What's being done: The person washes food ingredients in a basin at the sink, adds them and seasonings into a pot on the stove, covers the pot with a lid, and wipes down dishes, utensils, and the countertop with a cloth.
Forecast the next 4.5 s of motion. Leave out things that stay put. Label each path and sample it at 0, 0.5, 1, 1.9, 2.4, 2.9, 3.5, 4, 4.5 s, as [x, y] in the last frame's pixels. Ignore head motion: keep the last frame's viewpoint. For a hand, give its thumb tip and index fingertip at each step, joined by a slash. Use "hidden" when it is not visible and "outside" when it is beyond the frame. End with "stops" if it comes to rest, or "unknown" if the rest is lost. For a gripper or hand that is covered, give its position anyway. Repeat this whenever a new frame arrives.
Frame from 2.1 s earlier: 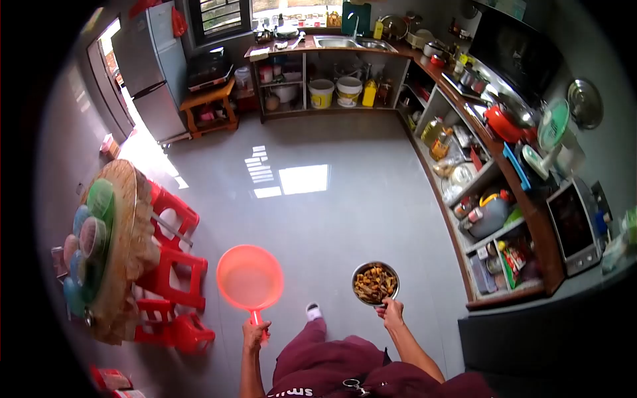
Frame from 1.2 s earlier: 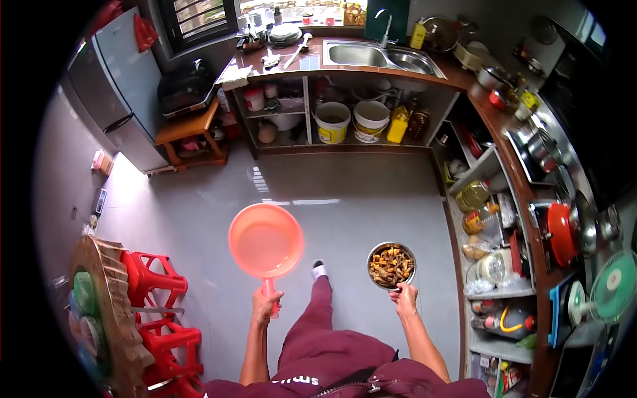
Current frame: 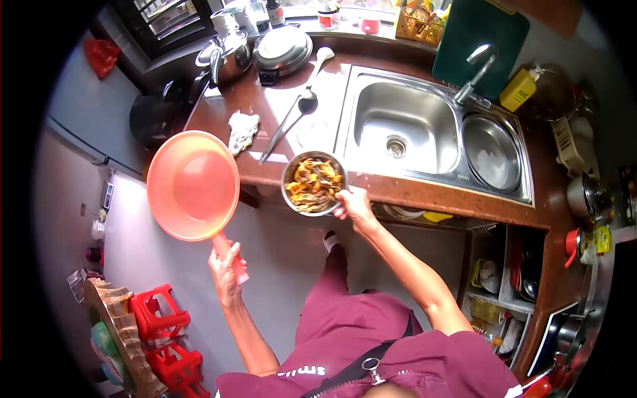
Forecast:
pink plastic basin with handle: [193, 186] [206, 103] [254, 73] [424, 128] [434, 127] [439, 127] [432, 121] [430, 120] [427, 133]
small steel bowl: [315, 184] [285, 153] stops
bunch of yellow and brown dried ingredients: [315, 185] [285, 155] stops
left hand: [238, 241]/[231, 242] [234, 146]/[228, 150] [285, 122]/[275, 124] [418, 147]/[409, 148] [416, 149]/[413, 145] [416, 140]/[413, 130] [416, 130]/[408, 125] [414, 140]/[406, 136] [412, 144]/[401, 146]
right hand: [340, 192]/[335, 196] [317, 139]/[316, 127] [363, 118]/[372, 112] [491, 106]/[488, 104] [493, 101]/[495, 102] [427, 109]/[423, 106] [434, 108]/[421, 98] [420, 119]/[414, 118] [469, 114]/[468, 109]

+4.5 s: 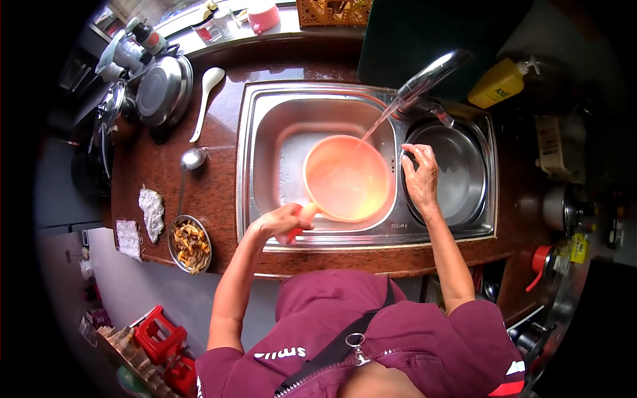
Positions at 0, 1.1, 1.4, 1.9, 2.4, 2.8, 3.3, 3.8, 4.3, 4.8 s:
pink plastic basin with handle: [347, 179] [337, 158] stops
small steel bowl: [190, 245] [190, 245] [190, 245] [190, 245] [189, 244] [234, 211] [332, 164] [338, 166] [346, 168] [345, 167]
bunch of yellow and brown dried ingredients: [191, 245] [191, 245] [191, 245] [191, 245] [191, 244] [235, 212] [332, 164] [339, 166] [354, 170] [351, 170]
left hand: [313, 227]/[304, 220] [311, 206]/[311, 200] [316, 206]/[302, 189] [183, 284]/[183, 280] [193, 268]/[191, 259] [219, 236]/[218, 220] [313, 171]/[316, 163] [325, 160]/[326, 148] [350, 156]/[342, 148] [348, 153]/[345, 137]
right hand: [405, 159]/[405, 149] [450, 133]/[461, 125] [456, 122]/[454, 116] [454, 121]/[448, 124] [455, 121]/[450, 125] [451, 121]/[446, 126] [454, 106]/[454, 112] stops

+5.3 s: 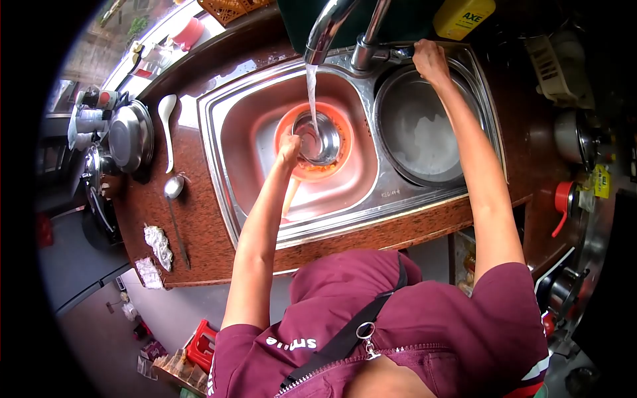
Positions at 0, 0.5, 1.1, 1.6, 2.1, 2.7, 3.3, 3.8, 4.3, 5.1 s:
small steel bowl: [316, 138] [311, 139] [316, 133] [302, 146] [314, 152] [304, 138] [296, 148] [212, 193] [200, 244] [208, 239]
left hand: [301, 137]/[301, 120] [296, 137]/[301, 129] [297, 130]/[305, 124] [277, 144]/[286, 141] [292, 139]/[297, 131] [313, 149]/[318, 143] [269, 160]/[265, 134] [199, 211]/[183, 202] [196, 260]/[195, 254] [176, 235]/[174, 234]
right hand: [415, 46]/[416, 52] [415, 44]/[417, 50] [328, 116]/[330, 114] [323, 156]/[310, 137] [299, 134]/[303, 127] [315, 143]/[314, 126] [321, 143]/[307, 122] [320, 160]/[313, 149] [319, 183]/[318, 176] [324, 146]/[325, 141]

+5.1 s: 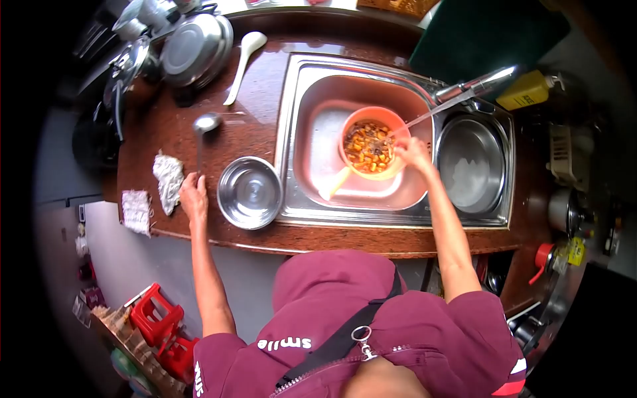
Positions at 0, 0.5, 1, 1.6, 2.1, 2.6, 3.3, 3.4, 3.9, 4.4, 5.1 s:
bunch of yellow and brown dried ingredients: [369, 146] [368, 143] [373, 142] [376, 134] [367, 144] [369, 143] [374, 144] [374, 144] [374, 144] [369, 140] [373, 155]
long steel ladle: [204, 133] [191, 135] stops
left hand: [201, 176]/[197, 175] [290, 143]/[284, 130] [358, 157]/[367, 126] [368, 146]/[368, 130] [361, 157]/[363, 138] [363, 153]/[365, 137] [355, 152]/[359, 148] [355, 153]/[360, 148] [348, 149]/[350, 142] [367, 165]/[364, 139] [360, 136]/[359, 127]
right hand: [396, 150]/[396, 147] [369, 150]/[372, 124] [373, 153]/[371, 129] [380, 138]/[376, 126] [371, 160]/[369, 132] [371, 158]/[372, 132] [487, 117]/[502, 111] [485, 111]/[498, 108] [454, 126]/[471, 110] [373, 161]/[369, 144] [366, 130]/[364, 125]

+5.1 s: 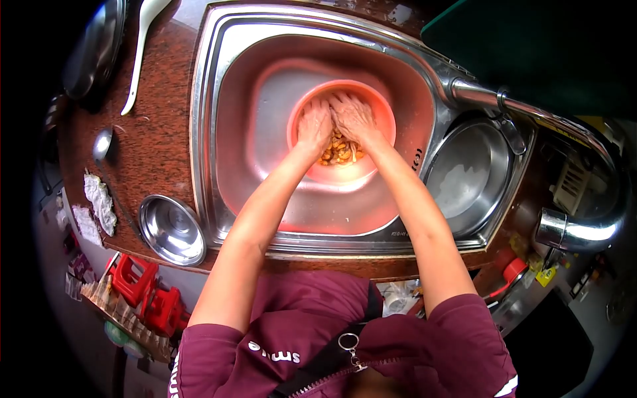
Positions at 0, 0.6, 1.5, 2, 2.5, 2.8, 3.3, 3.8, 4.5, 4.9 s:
bunch of yellow and brown dried ingredients: [339, 145] [338, 148] [340, 137] [343, 140] [340, 141] [339, 142] [341, 158] [160, 239] [174, 245] [174, 237]
left hand: [325, 115]/[324, 102] [323, 124]/[326, 124] [325, 133]/[340, 138] [328, 136]/[343, 142] [323, 138]/[336, 141] [326, 138]/[338, 143] [329, 144]/[342, 146] [139, 246]/[153, 246] [152, 255]/[151, 242] [154, 273]/[149, 263]
right hand: [334, 109]/[332, 100] [349, 123]/[344, 122] [336, 138]/[339, 152] [344, 140]/[344, 152] [341, 142]/[341, 154] [343, 142]/[342, 152] [344, 145]/[336, 152] [142, 260]/[154, 253] [159, 255]/[153, 246] [206, 244]/[202, 237]

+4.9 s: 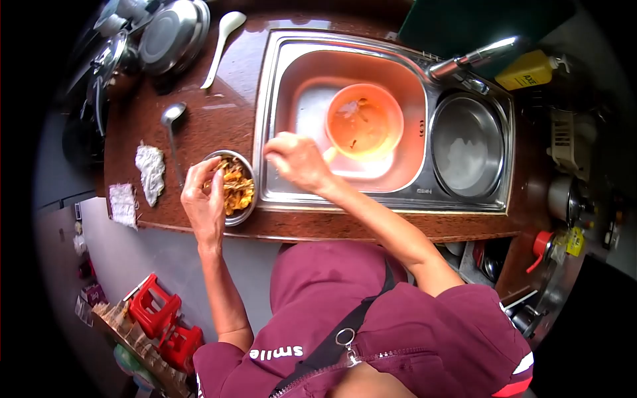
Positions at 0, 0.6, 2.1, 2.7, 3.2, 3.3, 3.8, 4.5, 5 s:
left hand: [219, 171]/[219, 160] [351, 133]/[349, 123] [341, 120]/[355, 124] [341, 122]/[352, 123] [342, 118]/[357, 120] [346, 115]/[360, 117] [339, 98]/[342, 115] [367, 79]/[368, 100] [362, 82]/[371, 109]
right hand: [272, 154]/[269, 151] [365, 118]/[361, 99] [368, 122]/[368, 114] [364, 107]/[366, 104] [368, 112]/[369, 111] [368, 123]/[367, 118] [387, 149]/[385, 144] [368, 181]/[369, 180] [365, 183]/[366, 183]

